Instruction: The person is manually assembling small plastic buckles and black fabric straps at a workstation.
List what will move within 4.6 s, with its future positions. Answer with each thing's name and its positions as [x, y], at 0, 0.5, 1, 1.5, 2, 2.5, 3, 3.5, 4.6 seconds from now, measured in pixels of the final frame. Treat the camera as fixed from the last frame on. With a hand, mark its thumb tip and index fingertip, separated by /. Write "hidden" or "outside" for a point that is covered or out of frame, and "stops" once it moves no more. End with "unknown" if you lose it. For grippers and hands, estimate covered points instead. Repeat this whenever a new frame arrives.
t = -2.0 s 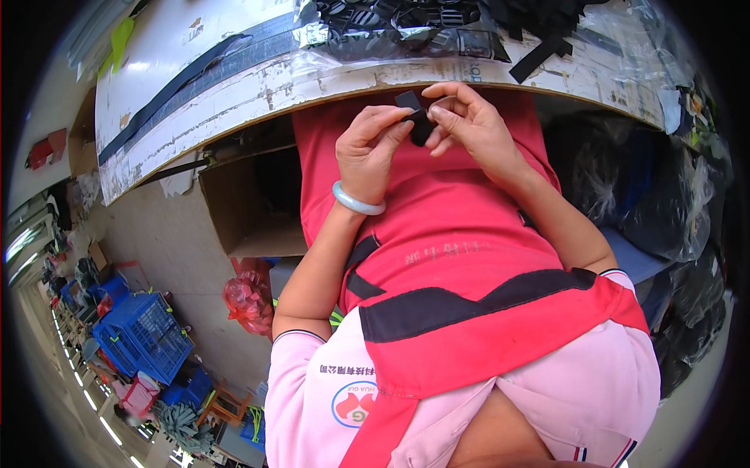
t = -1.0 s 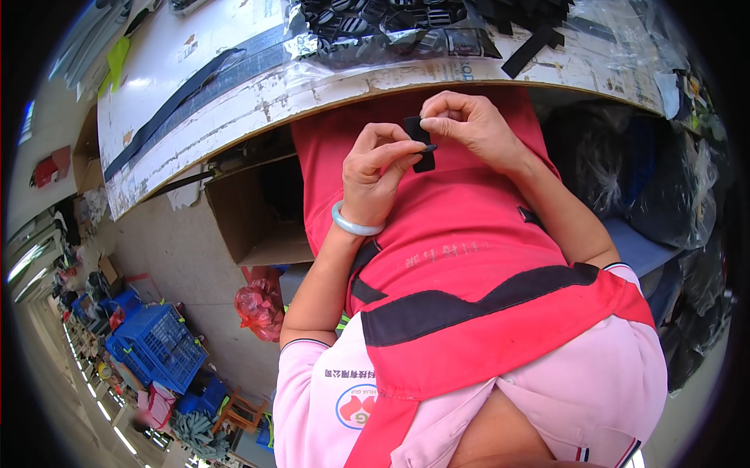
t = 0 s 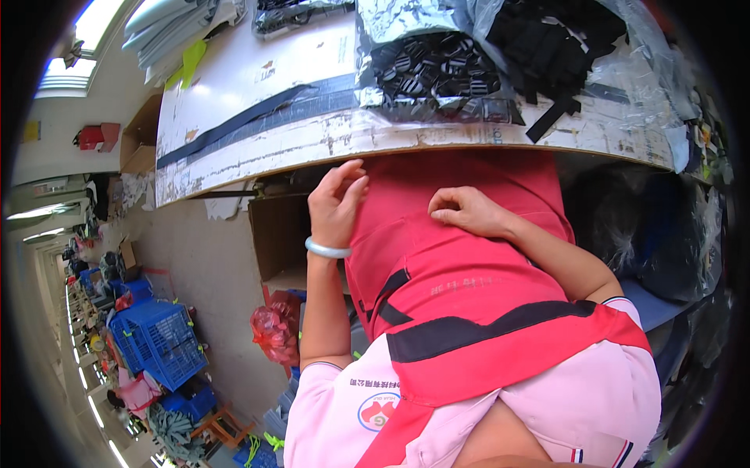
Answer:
black fabric strap: [546, 122] [546, 122] [546, 122] [546, 122] [546, 122] [516, 190] [489, 207] [484, 186] [465, 182]
handful of black plastic buckles: hidden hidden [406, 67] [431, 160] [452, 204] [439, 199] [446, 202] [433, 186] [432, 184]
black plastic buckle: hidden hidden hidden [455, 154] [464, 181] [450, 160] [451, 162] [455, 161] [457, 167]
left hand: [361, 180]/[359, 166] [454, 79]/[436, 51] [416, 39]/[416, 38] [432, 125]/[444, 126] [464, 188]/[467, 198] [445, 168]/[454, 169] [455, 177]/[460, 179] [453, 175]/[454, 163] [454, 176]/[454, 166]
right hand: [437, 215]/[435, 213] [452, 208]/[449, 204] [452, 199]/[449, 196] [463, 156]/[458, 167] [500, 163]/[501, 162] [512, 171]/[505, 156] [467, 168]/[467, 180] [473, 157]/[467, 165] [466, 166]/[469, 161]

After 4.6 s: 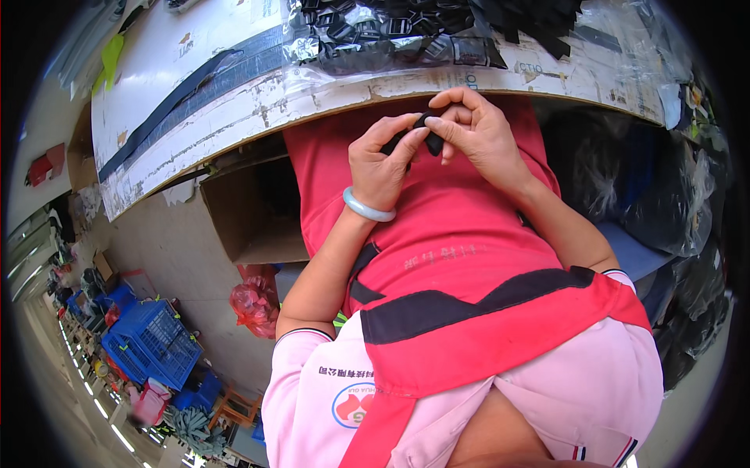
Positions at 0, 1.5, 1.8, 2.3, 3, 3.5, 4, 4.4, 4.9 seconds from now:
black fabric strap: [432, 138] [310, 242] hidden hidden hidden hidden hidden hidden hidden
handful of black plastic buckles: [393, 145] [254, 225] [276, 196] [347, 194] [395, 173] [395, 173] [391, 173] [397, 175] [394, 151]
black plastic buckle: [422, 122] [331, 258] hidden hidden hidden hidden hidden hidden hidden
pile of black fabric straps: [530, 18] [530, 18] [530, 18] [530, 18] outside [540, 9] [540, 31] stops
black plastic buckle: hidden hidden hidden [384, 140] [409, 142] [410, 140] [402, 135] [410, 136] [423, 121]
black fabric strap: hidden hidden hidden hidden hidden hidden hidden [537, 100] [466, 164]
left hand: [419, 132]/[418, 121] [278, 193]/[274, 177] [288, 178]/[263, 141] [363, 165]/[361, 141] [396, 140]/[408, 145] [397, 138]/[410, 144] [388, 136]/[406, 140] [400, 137]/[412, 143] [421, 136]/[428, 129]
right hand: [434, 121]/[436, 113] [326, 201]/[316, 180] [332, 185]/[325, 179] [391, 130]/[384, 133] [501, 17]/outside [514, 59]/[509, 27] [564, 91]/[564, 77] [548, 76]/[556, 74] [457, 139]/[455, 145]

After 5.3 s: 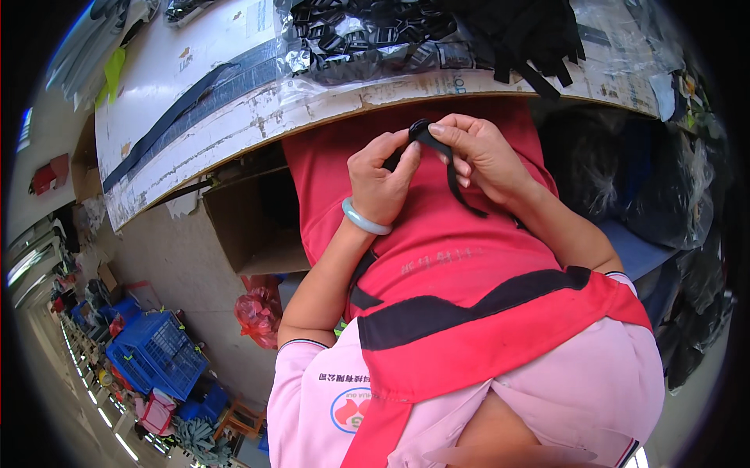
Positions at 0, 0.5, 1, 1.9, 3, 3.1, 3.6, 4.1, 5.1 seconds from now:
handful of black plastic buckles: [393, 161] [394, 165] [395, 169] hidden hidden hidden hidden hidden [395, 181]
black plastic buckle: [418, 129] [416, 127] [413, 121] [419, 154] [406, 202] [376, 227] hidden hidden hidden
black fabric strap: [449, 167] [445, 167] [427, 138] [418, 171] [397, 180] [377, 203] hidden hidden hidden
black plastic buckle: hidden hidden hidden hidden hidden hidden [382, 198] [400, 154] [414, 145]
left hand: [415, 148]/[415, 133] [414, 147]/[415, 132] [404, 130]/[410, 128] [408, 162]/[411, 151] [385, 209]/[393, 201] [359, 227]/[369, 220] [404, 202]/[381, 129] [409, 161]/[410, 163] [405, 143]/[414, 155]
right hand: [437, 128]/[437, 142] [435, 121]/[430, 133] [439, 141]/[435, 130] [430, 142]/[426, 149] [404, 156]/[407, 145] [397, 177]/[395, 163] [383, 187]/[383, 188] [414, 150]/[414, 153] [514, 53]/[511, 43]

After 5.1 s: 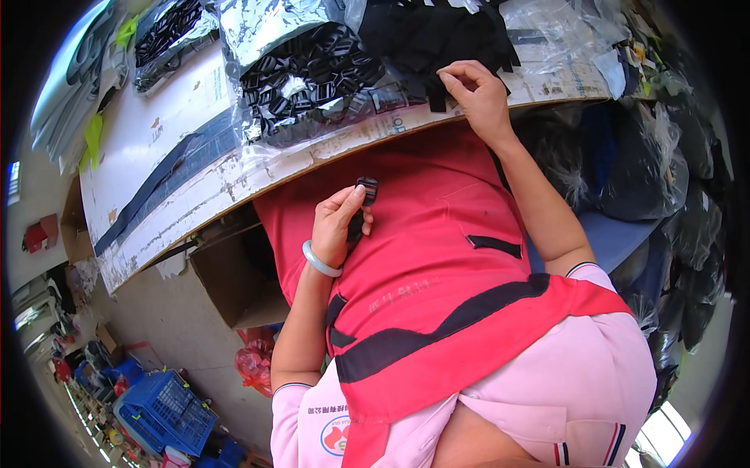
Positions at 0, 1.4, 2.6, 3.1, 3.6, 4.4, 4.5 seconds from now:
handful of black plastic buckles: [355, 226] [360, 220] [346, 218] hidden hidden [300, 274] [332, 253]
black plastic buckle: [367, 190] [367, 171] [354, 171] [353, 178] [379, 217] hidden hidden
black fabric strap: [436, 92] [415, 204] [366, 179] [361, 196] [369, 205] hidden hidden
left hand: [358, 189]/[369, 198] [364, 184]/[373, 180] [349, 178]/[356, 173] [351, 194]/[350, 183] [362, 222]/[371, 215] [282, 248]/[274, 223] [311, 222]/[307, 193]
right hand: [446, 79]/[441, 70] [397, 171]/[402, 170] [377, 177]/[372, 171] [370, 173]/[368, 178] [375, 186]/[373, 184] [339, 235]/[334, 232] [335, 240]/[331, 238]

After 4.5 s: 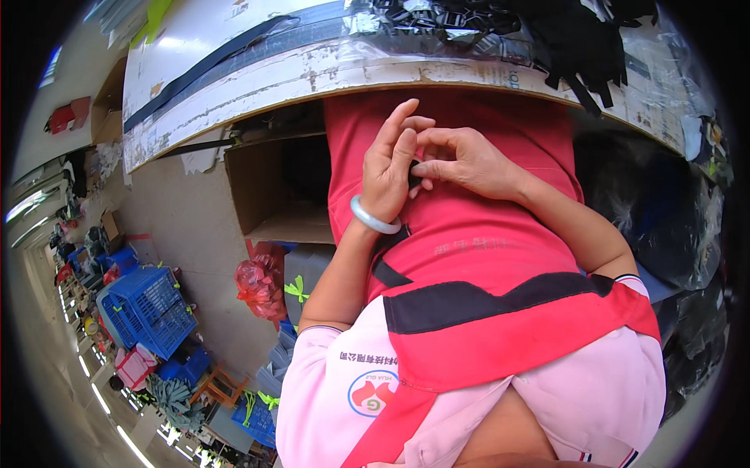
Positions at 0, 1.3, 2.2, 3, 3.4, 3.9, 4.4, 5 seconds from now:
black plastic buckle: hidden [441, 126] [464, 116] [475, 114] [466, 107] [468, 116] [479, 148] [339, 185]
black fabric strap: hidden [560, 43] [588, 41] [484, 131] [485, 113] [474, 136] [477, 130] [337, 171]
left hand: [406, 134]/[408, 106] [447, 131]/[449, 131] [461, 120]/[467, 124] [461, 122]/[466, 104] [459, 108]/[461, 105] [460, 123]/[460, 111] [463, 151]/[472, 143] [316, 181]/[319, 170]
right hand: [422, 163]/[415, 160] [561, 48]/[561, 35] [600, 43]/[598, 30] [490, 106]/[480, 107] [497, 122]/[503, 122] [479, 132]/[488, 146] [488, 122]/[484, 125] [527, 106]/[528, 96]

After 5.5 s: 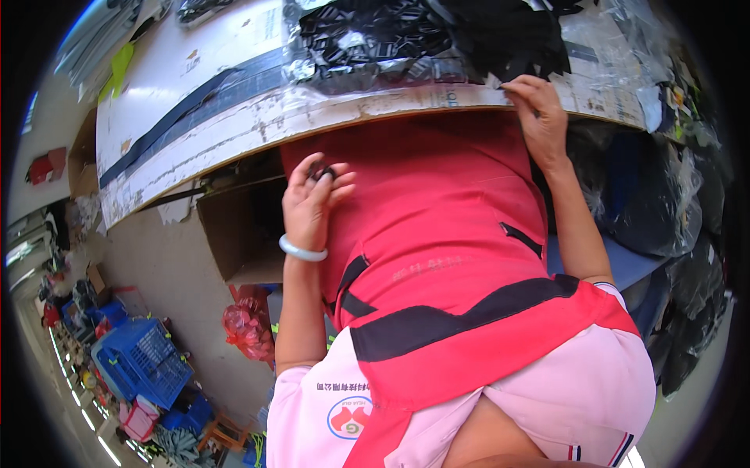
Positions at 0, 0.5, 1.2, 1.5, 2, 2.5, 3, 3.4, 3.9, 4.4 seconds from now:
black plastic buckle: [322, 174] [384, 148] [392, 144] [395, 148] [392, 141] [402, 161] [397, 191] hidden hidden hidden
black fabric strap: [506, 82] [408, 175] [414, 174] [400, 158] [408, 162] [401, 171] [392, 167] hidden hidden hidden
left hand: [324, 177]/[322, 160] [386, 164]/[389, 152] [381, 149]/[390, 145] [385, 146]/[397, 146] [390, 152]/[390, 141] [396, 171]/[397, 157] [380, 196]/[384, 185] [262, 223]/[253, 203] [405, 38]/[394, 6] [357, 9]/[352, 10]
right hand: [510, 98]/[507, 87] [401, 155]/[401, 167] [402, 149]/[394, 140] [403, 152]/[397, 145] [405, 150]/[413, 150] [413, 149]/[407, 155] [395, 154]/[399, 146] [386, 194]/[381, 188] [395, 188]/[391, 184] [397, 185]/[392, 181]

